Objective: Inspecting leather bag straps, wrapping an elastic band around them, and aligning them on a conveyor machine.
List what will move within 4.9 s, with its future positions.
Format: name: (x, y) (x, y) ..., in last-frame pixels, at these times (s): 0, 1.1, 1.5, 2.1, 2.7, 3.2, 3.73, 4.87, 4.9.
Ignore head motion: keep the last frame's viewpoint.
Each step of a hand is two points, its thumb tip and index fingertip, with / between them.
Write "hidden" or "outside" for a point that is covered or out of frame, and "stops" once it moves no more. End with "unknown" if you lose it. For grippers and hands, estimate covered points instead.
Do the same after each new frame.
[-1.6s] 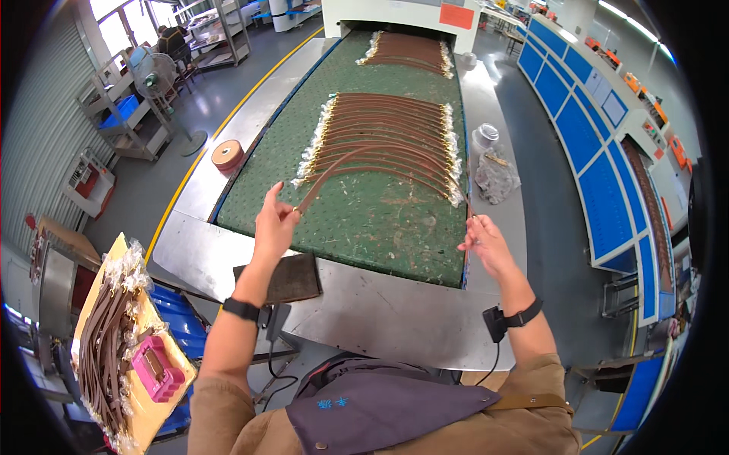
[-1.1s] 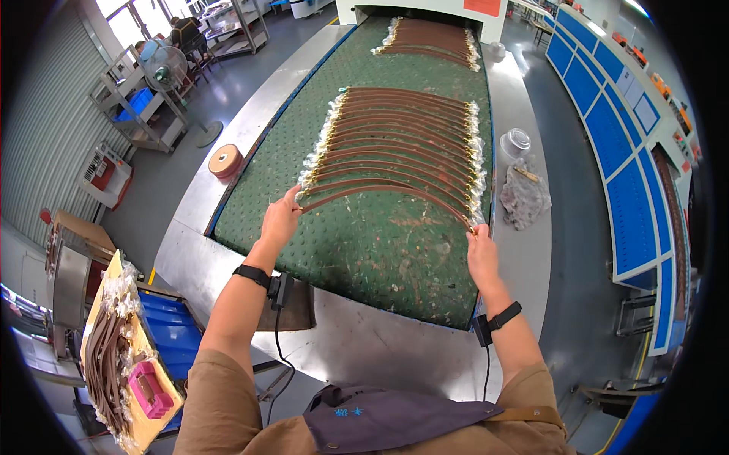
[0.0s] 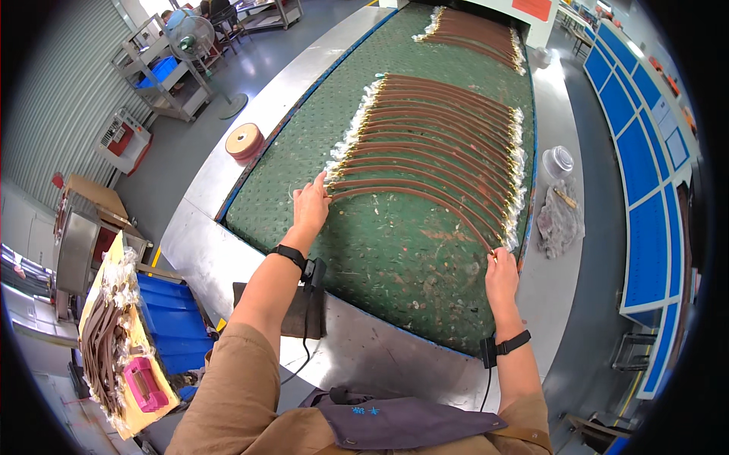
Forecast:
left hand: (327, 200)/(324, 172) (323, 196)/(322, 172) (330, 197)/(328, 171) (330, 197)/(327, 168) (337, 189)/(320, 154) (194, 431)/(166, 423) (86, 329)/(80, 316) (114, 376)/(92, 366) (116, 376)/(95, 365)
right hand: (491, 257)/(496, 256) (492, 254)/(498, 251) (495, 258)/(505, 251) (493, 271)/(503, 262) (459, 306)/(466, 294) (300, 336)/(300, 320) (155, 340)/(148, 325) (117, 375)/(113, 367) (120, 373)/(115, 365)

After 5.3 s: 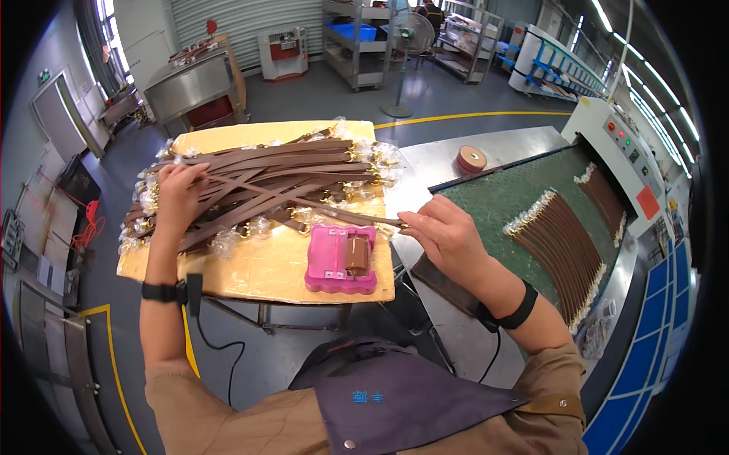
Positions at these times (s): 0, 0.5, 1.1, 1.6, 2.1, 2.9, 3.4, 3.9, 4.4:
brown leather strap with gold clasps: (290, 200) (261, 212) (272, 214) (263, 218) (260, 220) (261, 220) (271, 234) (268, 240) (266, 233)
left hand: (200, 185)/(209, 164) (362, 230)/(376, 203) (358, 234)/(381, 209) (347, 242)/(359, 232) (338, 237)/(354, 232) (341, 239)/(357, 233) (343, 250)/(357, 231) (339, 252)/(345, 238) (343, 248)/(353, 234)
right hand: (412, 232)/(406, 219) (395, 235)/(390, 216) (393, 238)/(394, 251) (382, 247)/(383, 241) (378, 245)/(379, 239) (379, 245)/(380, 240) (400, 253)/(410, 273) (395, 257)/(405, 280) (384, 251)/(386, 258)

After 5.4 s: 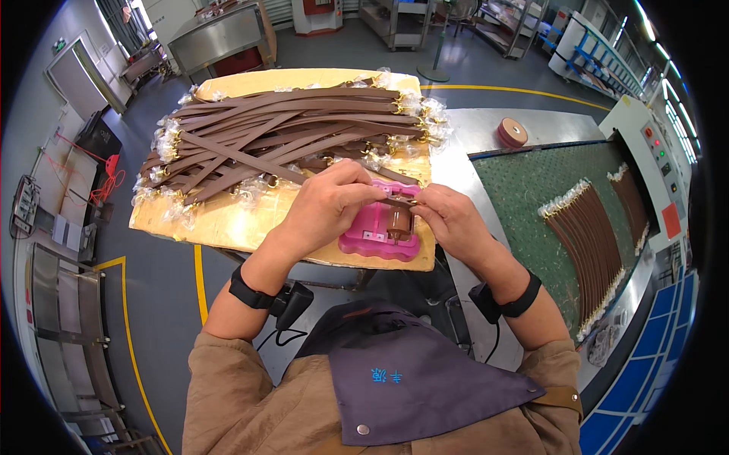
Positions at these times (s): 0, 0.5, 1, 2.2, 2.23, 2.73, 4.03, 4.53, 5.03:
brown leather strap with gold clasps: (287, 174) (295, 174) (308, 177) (435, 216) (435, 216) (458, 220) (457, 223) (458, 225) (474, 229)
left hand: (358, 199)/(381, 193) (369, 203)/(392, 198) (379, 208)/(400, 201) (382, 210)/(400, 204) (382, 210)/(400, 204) (377, 209)/(396, 204) (371, 207)/(396, 202) (379, 211)/(402, 205) (394, 220)/(421, 209)
right hand: (416, 210)/(424, 208) (426, 214)/(427, 207) (445, 218)/(449, 213) (544, 246)/(542, 247) (546, 247)/(545, 248) (560, 252)/(558, 252) (559, 256)/(556, 257) (559, 259)/(556, 260) (568, 264)/(565, 265)

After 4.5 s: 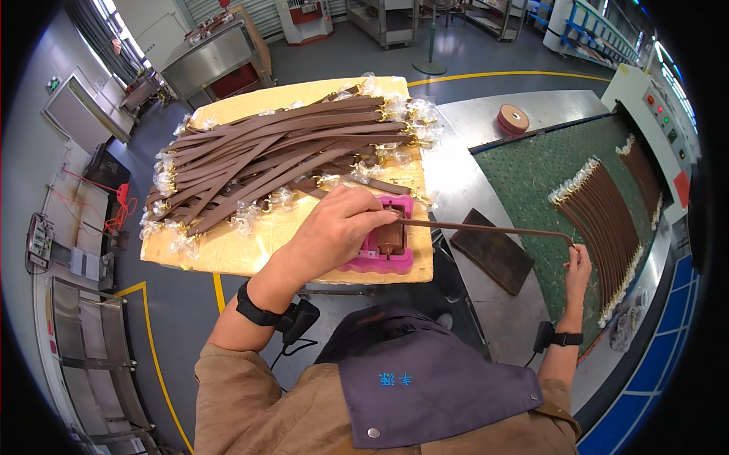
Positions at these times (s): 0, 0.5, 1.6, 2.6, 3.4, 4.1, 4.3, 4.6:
brown leather strap with gold clasps: (461, 226) (476, 230) (631, 228) (645, 270) (654, 262) stops
left hand: (370, 225)/(392, 217) (382, 236)/(407, 223) (556, 333)/(562, 330) (502, 280)/(516, 269) (562, 352)/(586, 362) (554, 344)/(580, 364) (544, 344)/(566, 354) (482, 281)/(496, 273)
right hand: (572, 247)/(569, 248) (582, 252)/(579, 253) (587, 356)/(577, 356) (598, 364)/(592, 367) (606, 368)/(600, 372) stops

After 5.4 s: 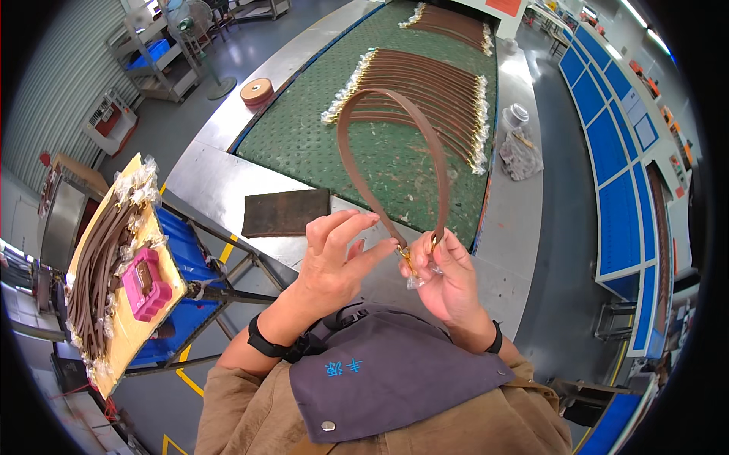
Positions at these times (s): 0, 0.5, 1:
brown leather strap with gold clasps: (383, 91) (378, 99) (394, 110)
left hand: (354, 252)/(390, 242) (353, 246)/(384, 234) (303, 241)/(299, 226)
right hand: (443, 241)/(434, 254) (446, 232)/(437, 251) (441, 224)/(435, 243)

